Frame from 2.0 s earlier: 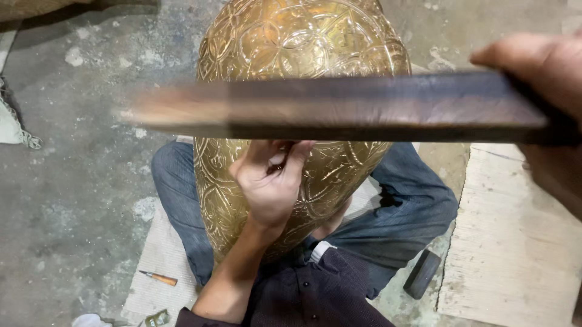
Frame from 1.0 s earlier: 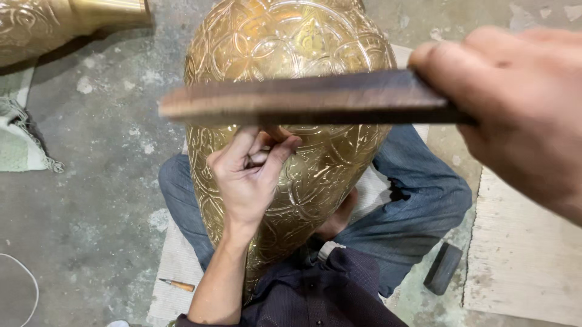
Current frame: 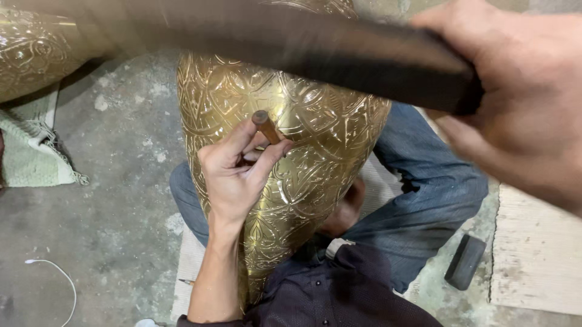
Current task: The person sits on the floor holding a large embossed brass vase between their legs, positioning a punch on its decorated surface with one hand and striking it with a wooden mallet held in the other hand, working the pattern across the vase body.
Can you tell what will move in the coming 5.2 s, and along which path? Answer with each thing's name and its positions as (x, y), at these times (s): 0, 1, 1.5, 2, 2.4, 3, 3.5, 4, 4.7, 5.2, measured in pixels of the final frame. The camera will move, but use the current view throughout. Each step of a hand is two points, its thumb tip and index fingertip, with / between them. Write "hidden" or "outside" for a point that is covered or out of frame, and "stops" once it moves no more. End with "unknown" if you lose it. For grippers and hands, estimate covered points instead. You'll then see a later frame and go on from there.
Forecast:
dark wooden mallet stick: (291, 44) (284, 104) (354, 55) (261, 92) (357, 68) (411, 89) (339, 82) (268, 127) (357, 72) (246, 83)
orange-handled metal punch: (269, 130) (262, 138) (257, 134) (257, 138) (256, 138) (239, 151) (254, 150) (260, 151) (256, 139) (254, 140)
left hand: (281, 143)/(267, 112) (275, 146)/(261, 121) (270, 149)/(253, 119) (270, 153)/(259, 124) (268, 155)/(255, 125) (256, 156)/(241, 128) (266, 156)/(257, 131) (267, 153)/(264, 134) (264, 155)/(256, 121) (263, 156)/(257, 126)
right hand: (408, 94)/(399, 52) (391, 115)/(378, 78) (382, 116)/(385, 74) (387, 124)/(383, 96) (370, 125)/(375, 82) (387, 161)/(395, 119) (389, 160)/(413, 111) (379, 143)/(375, 111) (359, 134)/(370, 100) (368, 139)/(371, 114)

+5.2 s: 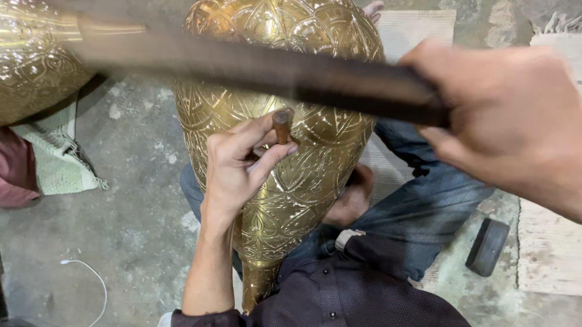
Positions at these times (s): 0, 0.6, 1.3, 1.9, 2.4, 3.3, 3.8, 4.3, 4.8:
dark wooden mallet stick: (273, 73) (260, 79) (377, 54) (378, 59) (261, 90) (268, 83) (271, 115) (368, 58) (261, 85)
orange-handled metal punch: (283, 131) (283, 135) (284, 133) (283, 137) (284, 141) (287, 143) stops
left hand: (292, 147)/(284, 116) (291, 150)/(286, 125) (290, 150)/(286, 118) (290, 154)/(285, 122) (291, 156)/(285, 132) (293, 159)/(289, 129) (291, 158)/(285, 132) (289, 158)/(285, 131) (289, 160)/(284, 136)
right hand: (404, 121)/(407, 93) (398, 125)/(404, 108) (381, 120)/(396, 89) (382, 123)/(391, 93) (390, 127)/(394, 118) (392, 133)/(400, 123) (384, 133)/(379, 115) (367, 131)/(379, 105) (375, 130)/(376, 119)

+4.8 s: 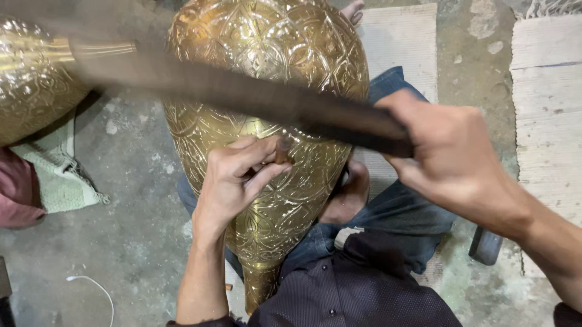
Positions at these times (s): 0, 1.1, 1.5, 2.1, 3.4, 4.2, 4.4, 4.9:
dark wooden mallet stick: (255, 96) (290, 132) (442, 122) (425, 141) (426, 148) (386, 160) (375, 165) (430, 171)
orange-handled metal punch: (282, 153) (250, 156) (164, 163) (187, 161) (233, 114) (332, 123) (327, 123) (325, 145)
left hand: (287, 168)/(280, 144) (262, 155)/(259, 151) (182, 161)/(164, 153) (201, 162)/(189, 148) (252, 120)/(236, 99) (326, 139)/(344, 106) (318, 142)/(339, 106) (312, 156)/(334, 150)
right hand: (370, 133)/(371, 121) (390, 162)/(381, 143) (388, 186)/(399, 178) (392, 191)/(399, 176) (393, 193)/(399, 188) (374, 198)/(389, 187) (375, 199)/(389, 183) (389, 196)/(402, 193)

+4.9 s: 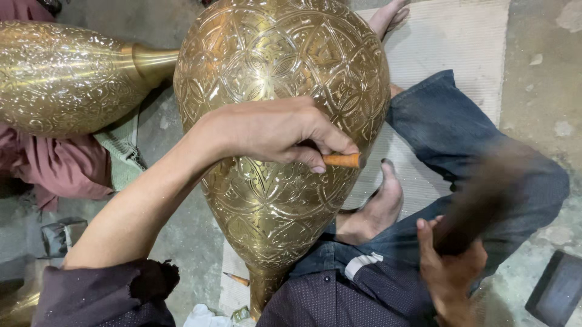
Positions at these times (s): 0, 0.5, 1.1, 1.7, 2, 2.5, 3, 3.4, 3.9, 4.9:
dark wooden mallet stick: (477, 200) (489, 197) (409, 176) (442, 151) (489, 138) (446, 116) (412, 112) (561, 94) (480, 98) (452, 123)
orange-handled metal punch: (339, 161) (338, 153) (339, 150) (338, 144) (340, 141) (341, 136) (343, 135) stops
left hand: (323, 171)/(349, 167) (329, 168)/(363, 146) (326, 170)/(346, 156) (329, 166)/(354, 144) (334, 165)/(346, 145) (334, 163)/(361, 132) (334, 161)/(349, 140) (338, 156)/(359, 126) (336, 157)/(353, 123) (333, 159)/(350, 123)
right hand: (421, 220)/(439, 219) (415, 215)/(432, 214) (426, 211)/(444, 205) (437, 194)/(452, 183) (436, 181)/(454, 174) (444, 175)/(461, 164) (447, 175)/(467, 156) (461, 152)/(478, 152) (456, 151)/(478, 126) (466, 152)/(486, 140)

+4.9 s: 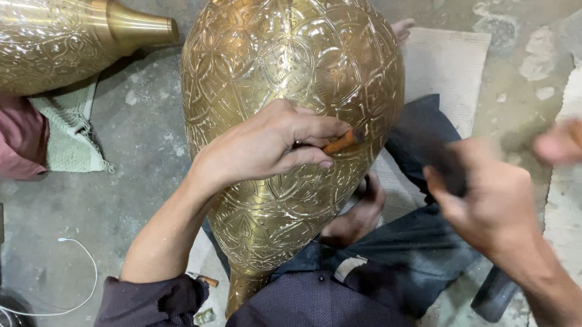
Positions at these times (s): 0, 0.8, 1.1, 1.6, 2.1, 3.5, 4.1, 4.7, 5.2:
dark wooden mallet stick: (427, 145) (542, 98) (543, 112) (442, 127) (383, 121) (542, 102) (499, 136) (373, 128) (518, 109)
orange-handled metal punch: (340, 143) (341, 144) (342, 143) (343, 143) (345, 149) (346, 150) (341, 151) (332, 157) (332, 159)
left hand: (330, 167)/(347, 135) (329, 162)/(346, 134) (331, 161)/(348, 134) (330, 164)/(345, 136) (334, 169)/(343, 150) (335, 172)/(353, 148) (332, 175)/(346, 149) (329, 176)/(334, 160) (320, 183)/(337, 154)
right hand: (437, 172)/(453, 164) (445, 170)/(462, 156) (448, 167)/(467, 157) (445, 171)/(456, 152) (448, 172)/(462, 151) (453, 169)/(484, 138) (447, 167)/(475, 140) (439, 175)/(452, 158) (434, 171)/(439, 152)

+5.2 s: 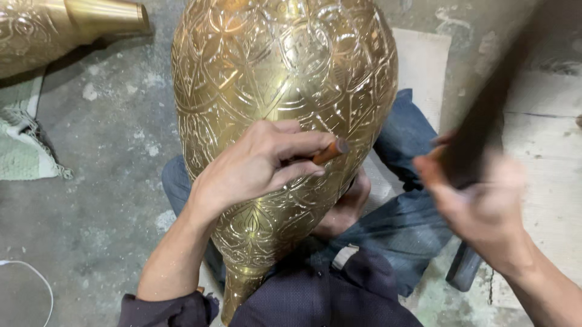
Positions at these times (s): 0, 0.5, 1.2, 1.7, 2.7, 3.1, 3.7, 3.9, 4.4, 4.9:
dark wooden mallet stick: (496, 100) (430, 124) (407, 191) (355, 164) (373, 151) (377, 164) (365, 121) (348, 127) (406, 150) (466, 123)
orange-handled metal punch: (328, 153) (230, 111) (320, 108) (334, 130) (334, 147) (335, 142) (333, 138) stops
left hand: (318, 177)/(332, 148) (253, 112)/(245, 110) (323, 131)/(330, 92) (321, 151)/(345, 123) (320, 162)/(336, 146) (325, 159)/(345, 140) (325, 159)/(342, 129) (331, 158)/(342, 135) (325, 158)/(337, 126) (327, 160)/(338, 133)
right hand: (423, 159)/(428, 142) (427, 182)/(443, 166) (370, 230)/(375, 234) (351, 210)/(362, 205) (363, 207)/(373, 206) (379, 201)/(388, 194) (399, 189)/(409, 177) (402, 186)/(412, 168) (416, 186)/(424, 171) (417, 177)/(420, 161)

